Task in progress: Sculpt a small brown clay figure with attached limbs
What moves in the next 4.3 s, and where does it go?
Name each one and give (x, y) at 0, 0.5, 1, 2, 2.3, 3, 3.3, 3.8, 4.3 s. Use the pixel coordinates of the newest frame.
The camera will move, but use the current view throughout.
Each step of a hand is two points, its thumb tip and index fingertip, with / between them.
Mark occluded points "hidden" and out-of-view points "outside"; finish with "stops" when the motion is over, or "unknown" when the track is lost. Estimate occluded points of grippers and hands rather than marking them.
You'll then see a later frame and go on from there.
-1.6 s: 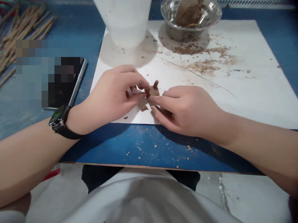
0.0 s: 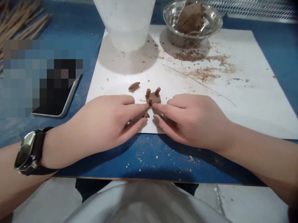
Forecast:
left hand: (141, 118)/(138, 121) (142, 119)/(141, 120) (141, 110)/(139, 113) (141, 94)/(150, 92) (141, 95)/(149, 95) (138, 97)/(141, 92) (135, 111)/(136, 112) (146, 112)/(150, 110) (147, 125)/(151, 129)
right hand: (158, 116)/(154, 111) (157, 117)/(155, 112) (162, 105)/(165, 109) (159, 107)/(151, 105) (158, 107)/(149, 104) (155, 114)/(152, 113) (149, 117)/(149, 117) (150, 116)/(151, 117) (148, 119)/(152, 121)

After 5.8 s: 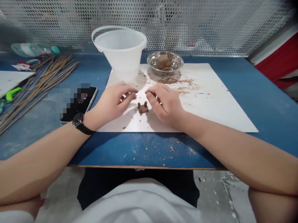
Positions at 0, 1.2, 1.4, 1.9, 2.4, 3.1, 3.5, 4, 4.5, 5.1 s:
small brown clay piece: (149, 93) (138, 99) (142, 103) (140, 107) (154, 93) (157, 94) (164, 96) (184, 114) (184, 108) (184, 108)
left hand: (136, 94)/(138, 96) (136, 102)/(136, 98) (140, 107)/(141, 104) (140, 108)/(138, 109) (129, 99)/(131, 98) (130, 100)/(128, 97) (130, 101)/(128, 100) (131, 102)/(129, 100) (129, 101)/(128, 101) (130, 102)/(126, 103)
right hand: (147, 95)/(144, 98) (148, 101)/(149, 96) (142, 106)/(139, 102) (142, 107)/(136, 109) (157, 92)/(149, 93) (157, 97)/(153, 95) (165, 99)/(161, 99) (181, 112)/(189, 114) (187, 96)/(181, 91) (162, 117)/(160, 94)

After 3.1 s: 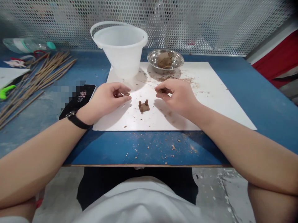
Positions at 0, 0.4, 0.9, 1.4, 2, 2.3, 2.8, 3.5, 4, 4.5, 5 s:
small brown clay piece: (158, 92) (165, 95) (185, 113) (184, 107) (184, 107) (184, 107) (184, 107) (184, 107) (184, 107) (184, 107) hidden
left hand: (131, 98)/(129, 96) (131, 99)/(129, 99) (132, 100)/(130, 99) (130, 100)/(128, 99) (131, 100)/(126, 102) (133, 106)/(128, 104) (132, 106)/(128, 105) (132, 107)/(128, 105) (133, 107)/(130, 106) (132, 108)/(131, 101) (133, 109)/(130, 103)
right hand: (158, 95)/(154, 94) (166, 98)/(162, 98) (182, 110)/(190, 113) (189, 95)/(182, 89) (163, 116)/(161, 93) (161, 116)/(158, 96) (168, 107)/(167, 89) (159, 100)/(164, 79) (169, 127)/(165, 96) unknown

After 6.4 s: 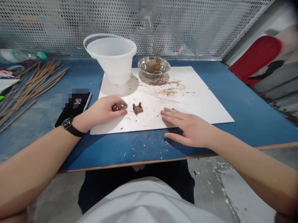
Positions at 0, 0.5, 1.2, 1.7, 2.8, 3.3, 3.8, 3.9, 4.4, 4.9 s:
small brown clay piece: hidden hidden hidden hidden (171, 122) (173, 120) (133, 106) (131, 109) (133, 113) (129, 108)
left hand: (127, 111)/(125, 109) (127, 111)/(125, 106) (127, 112)/(125, 106) (127, 112)/(125, 106) (128, 112)/(126, 106) (127, 113)/(126, 107) (128, 107)/(127, 108) (131, 111)/(131, 112) (138, 116)/(134, 120) (133, 109)/(129, 107)
right hand: (165, 133)/(160, 115) (174, 136)/(170, 117) (175, 138)/(167, 117) (166, 127)/(165, 106) (175, 122)/(169, 124) (173, 120)/(173, 123) (137, 107)/(131, 106) (134, 110)/(129, 107) (132, 116)/(130, 116) (125, 107)/(124, 107)

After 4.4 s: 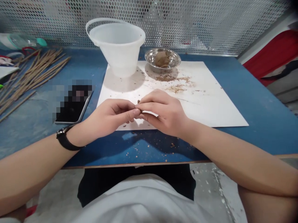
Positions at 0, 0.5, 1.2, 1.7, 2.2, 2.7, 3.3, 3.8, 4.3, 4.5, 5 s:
small brown clay piece: (139, 111) (135, 104) (182, 113) hidden hidden hidden hidden hidden hidden hidden (182, 114)
left hand: (144, 114)/(138, 118) (139, 106)/(135, 103) (130, 101)/(130, 98) (126, 95)/(124, 96) (127, 96)/(125, 98) (127, 98)/(126, 101) (128, 99)/(127, 104) stops
right hand: (138, 115)/(135, 114) (130, 104)/(128, 103) (181, 113)/(180, 114) (161, 94)/(162, 83) (168, 112)/(173, 95) (178, 121)/(176, 98) (171, 133)/(173, 107) (175, 115)/(174, 95) (176, 145)/(174, 118) (168, 123)/(170, 101) (182, 158)/(172, 124)

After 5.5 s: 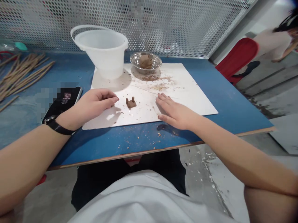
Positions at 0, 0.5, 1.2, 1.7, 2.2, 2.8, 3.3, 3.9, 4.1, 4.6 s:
small brown clay piece: hidden hidden (162, 105) (126, 114) hidden hidden (116, 113) stops
thin wire: (155, 93) (155, 93) (155, 93) (155, 93) (155, 93) (151, 95) (128, 91) (127, 106) (127, 107) (125, 109)
left hand: (118, 100)/(116, 104) (118, 100)/(116, 104) (118, 100)/(116, 103) (129, 113)/(130, 102) (126, 114)/(124, 110) (121, 113)/(120, 112) (115, 98)/(113, 101) (115, 113)/(118, 112) (113, 112)/(114, 112) (113, 112)/(110, 116)
right hand: (156, 118)/(154, 99) (164, 133)/(158, 111) (161, 106)/(160, 108) (124, 116)/(125, 113) (157, 94)/(158, 96) (156, 92)/(158, 95) (143, 95)/(139, 98) (141, 109)/(134, 112) (141, 110)/(132, 113) (141, 112)/(130, 111)

